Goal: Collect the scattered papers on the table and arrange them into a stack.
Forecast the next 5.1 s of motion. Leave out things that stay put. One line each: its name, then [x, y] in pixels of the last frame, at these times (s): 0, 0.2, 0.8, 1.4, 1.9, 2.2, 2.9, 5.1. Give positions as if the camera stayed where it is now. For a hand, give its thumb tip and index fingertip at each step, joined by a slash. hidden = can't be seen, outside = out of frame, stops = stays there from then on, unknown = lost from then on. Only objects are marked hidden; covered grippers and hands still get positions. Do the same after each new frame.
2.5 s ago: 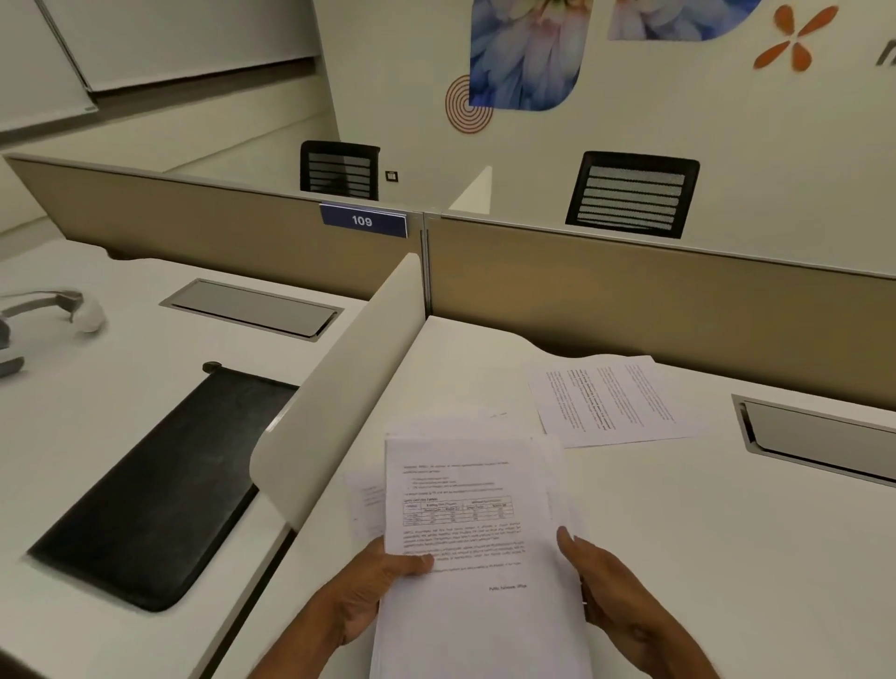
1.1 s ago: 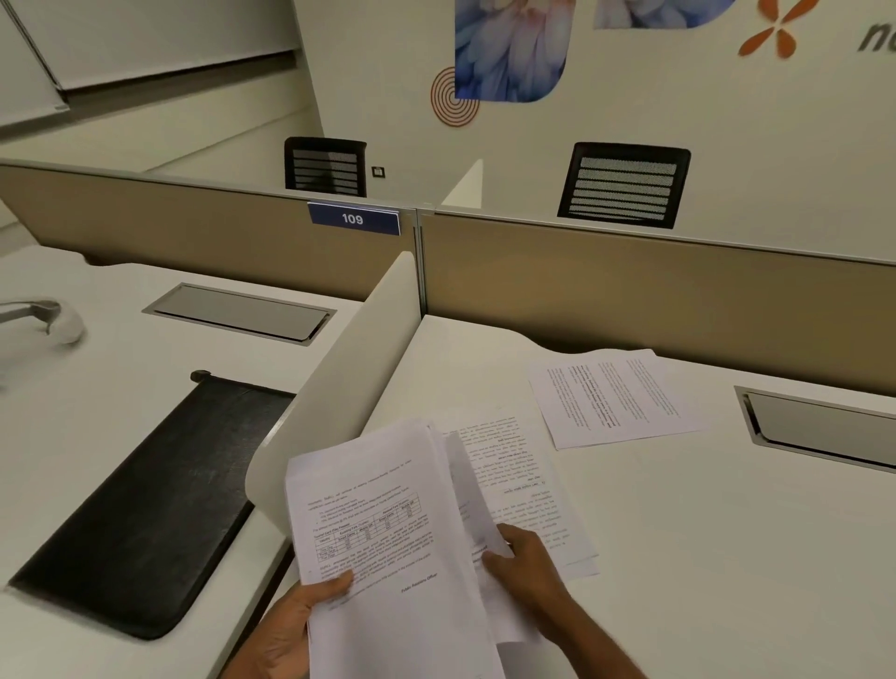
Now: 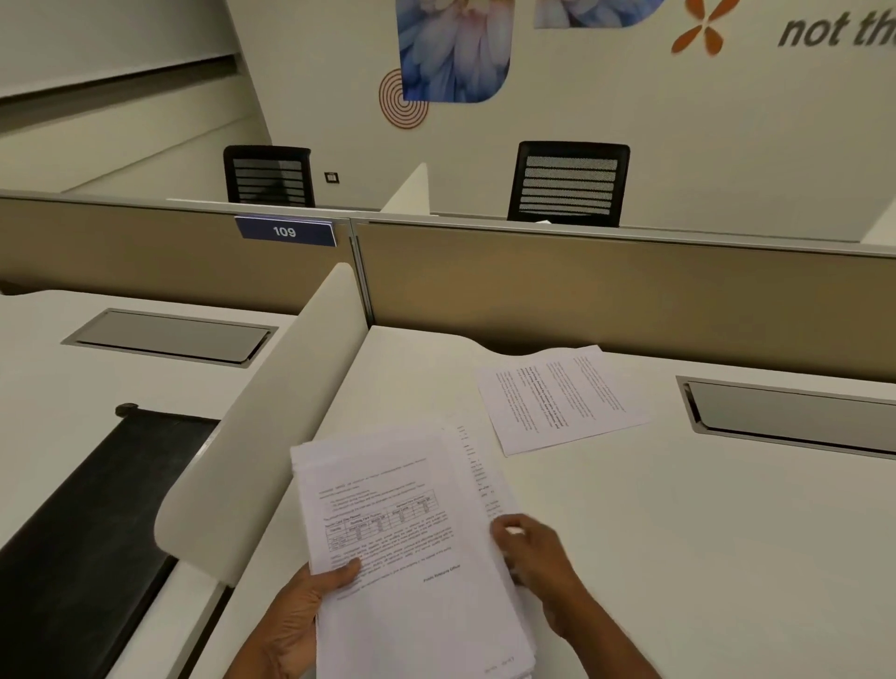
stack of printed papers: [409, 560] [391, 542] [378, 521] [465, 528] [532, 503] [542, 475] [506, 478] hidden
printed paper sheet: [484, 479] [484, 479] [476, 470] [535, 458] hidden hidden hidden hidden
left hand: [362, 574]/[366, 543] [343, 559]/[348, 530] [333, 531]/[342, 501] [416, 532]/[420, 502] [492, 517]/[470, 494] [493, 488]/[487, 464] [476, 506]/[457, 478] unknown
right hand: [491, 526]/[488, 529] [494, 525]/[538, 495] [505, 526]/[503, 533] [577, 538]/[564, 527] [603, 501]/[587, 501] [607, 468]/[595, 471] [608, 416]/[647, 404] unknown

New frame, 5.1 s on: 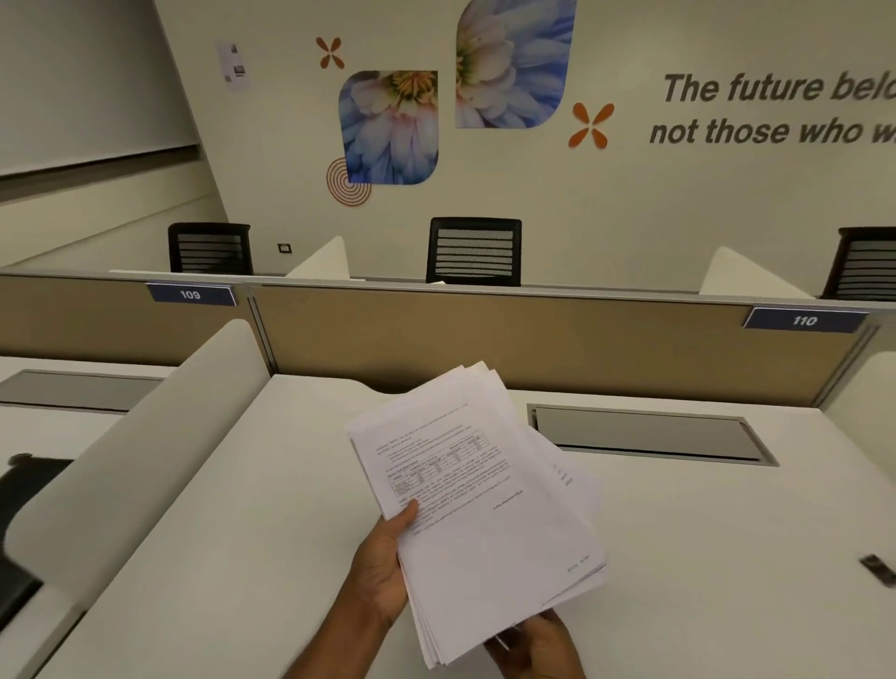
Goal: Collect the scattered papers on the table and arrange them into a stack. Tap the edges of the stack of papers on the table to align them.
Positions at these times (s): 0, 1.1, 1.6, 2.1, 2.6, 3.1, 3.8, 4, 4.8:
stack of printed papers: hidden [532, 514] [531, 547] [522, 549] [523, 555] [529, 565] [527, 578] [524, 575] [512, 517]

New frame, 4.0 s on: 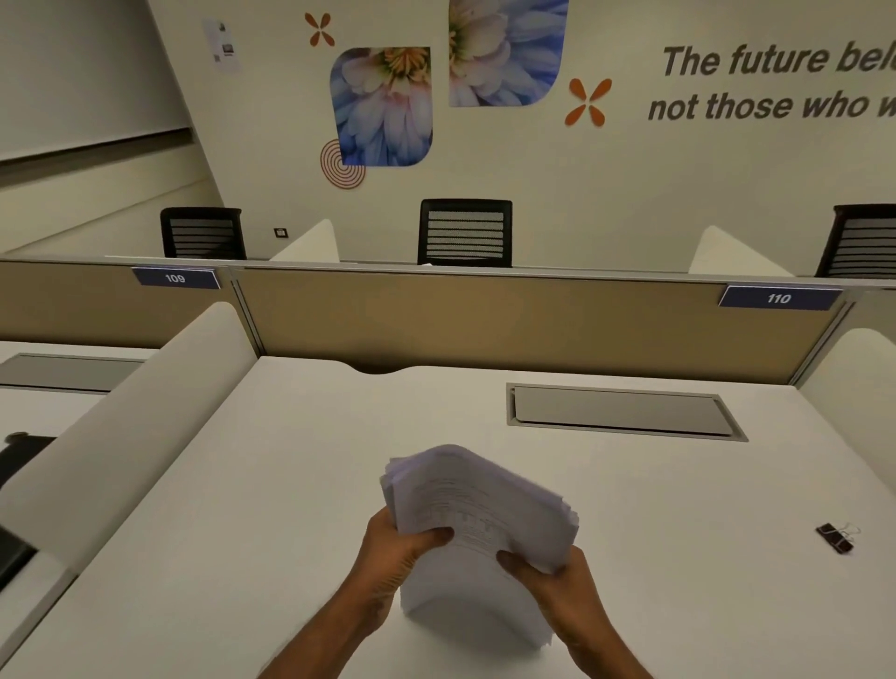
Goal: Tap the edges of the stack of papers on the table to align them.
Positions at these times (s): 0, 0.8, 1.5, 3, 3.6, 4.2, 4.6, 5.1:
stack of printed papers: [476, 539] [467, 485] [467, 506] [475, 534] [482, 544] [482, 546] stops
left hand: [454, 534]/[443, 498] [402, 490]/[401, 464] [390, 524]/[386, 502] [408, 543]/[406, 509] [405, 555]/[406, 518] [403, 548]/[406, 514] [407, 555]/[411, 520] [405, 544]/[411, 518]
right hand: [503, 552]/[509, 536] [566, 557]/[557, 538] [538, 538]/[542, 516] [529, 552]/[537, 529] [539, 553]/[544, 527] [536, 558]/[543, 533] [549, 562]/[550, 543] [478, 534]/[475, 516]

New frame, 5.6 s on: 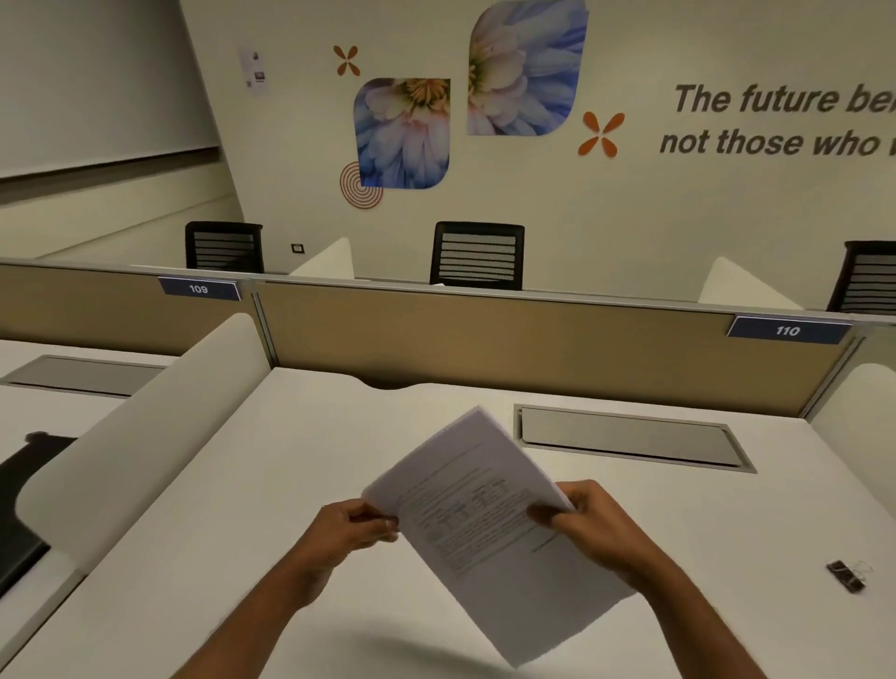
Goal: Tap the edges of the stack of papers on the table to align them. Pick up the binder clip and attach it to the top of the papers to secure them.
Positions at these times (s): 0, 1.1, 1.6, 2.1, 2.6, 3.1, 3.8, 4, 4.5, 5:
stack of printed papers: [497, 535] [498, 548] [501, 545] [502, 545] [531, 551] [596, 577] [610, 568] [669, 575] [732, 609] [731, 604]
left hand: [402, 529]/[401, 518] [463, 538]/[460, 511] [461, 484]/[477, 480] [460, 487]/[477, 483] [484, 451]/[498, 454] [590, 461]/[604, 471] [614, 471]/[622, 497] [660, 481]/[663, 504] [729, 527]/[708, 552] [724, 521]/[703, 545]
right hand: [531, 507]/[518, 508] [536, 537]/[534, 524] [546, 521]/[533, 510] [548, 506]/[531, 494] [588, 501]/[574, 496] [616, 498]/[604, 508] [654, 506]/[637, 522] [700, 514]/[673, 526] outside [851, 562]/[854, 569]

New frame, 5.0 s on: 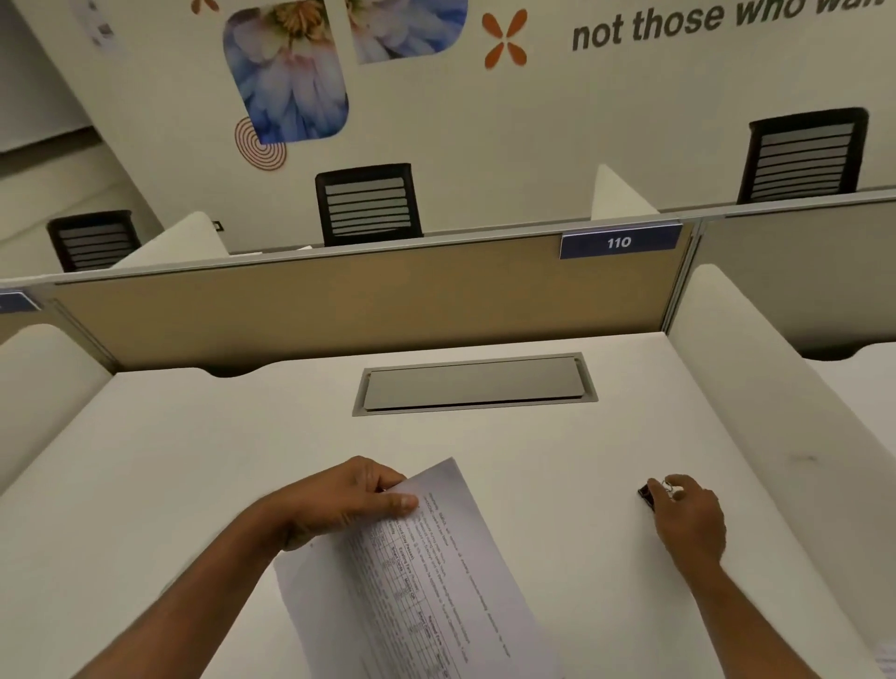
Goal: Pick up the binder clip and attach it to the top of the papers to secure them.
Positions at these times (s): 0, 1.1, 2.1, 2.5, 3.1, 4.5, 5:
stack of printed papers: [417, 588] [411, 619] outside outside outside [371, 660] [398, 624]
black binder clip: [651, 494] [502, 462] [419, 511] [406, 522] [401, 517] [412, 525] [408, 489]
left hand: [421, 496]/[418, 520] [441, 513]/[440, 531] [414, 551]/[427, 546] [403, 549]/[414, 546] [399, 544]/[405, 555] [405, 537]/[398, 555] [410, 506]/[400, 531]
right hand: [653, 485]/[660, 490] [512, 451]/[511, 449] [416, 490]/[407, 473] [401, 503]/[388, 480] [396, 501]/[389, 486] [400, 507]/[407, 492] [411, 483]/[410, 435]

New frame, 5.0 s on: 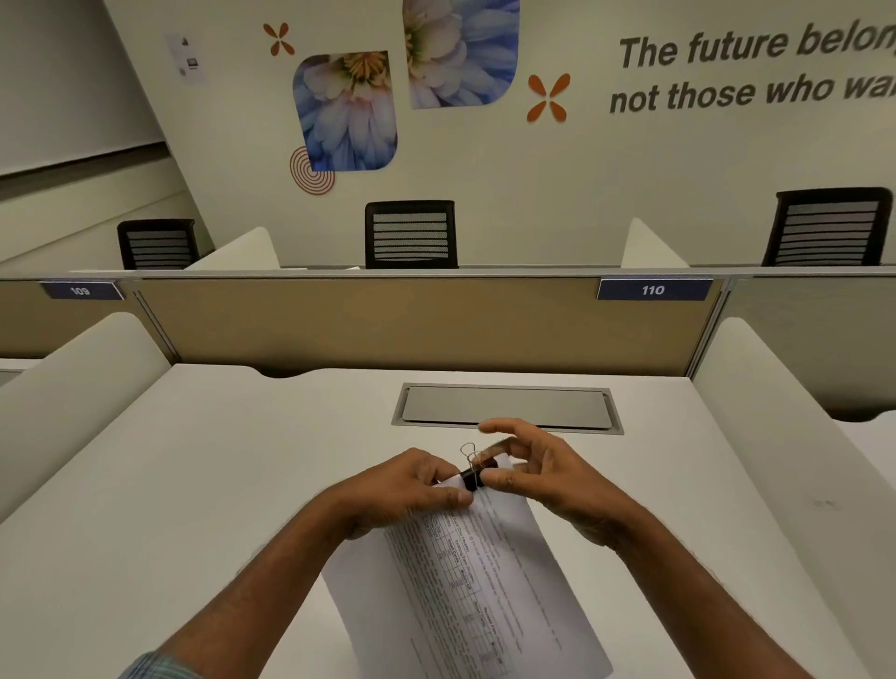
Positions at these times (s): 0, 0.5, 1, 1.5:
stack of printed papers: [462, 588] [525, 514] [631, 513] [675, 537]
black binder clip: [476, 475] [464, 411] [560, 419] [594, 456]
left hand: [476, 490]/[466, 511] [473, 431]/[486, 439] [578, 481]/[580, 466] [624, 541]/[631, 551]
right hand: [480, 469]/[476, 431] [589, 555]/[572, 556] [684, 557]/[688, 537] [731, 564]/[735, 542]

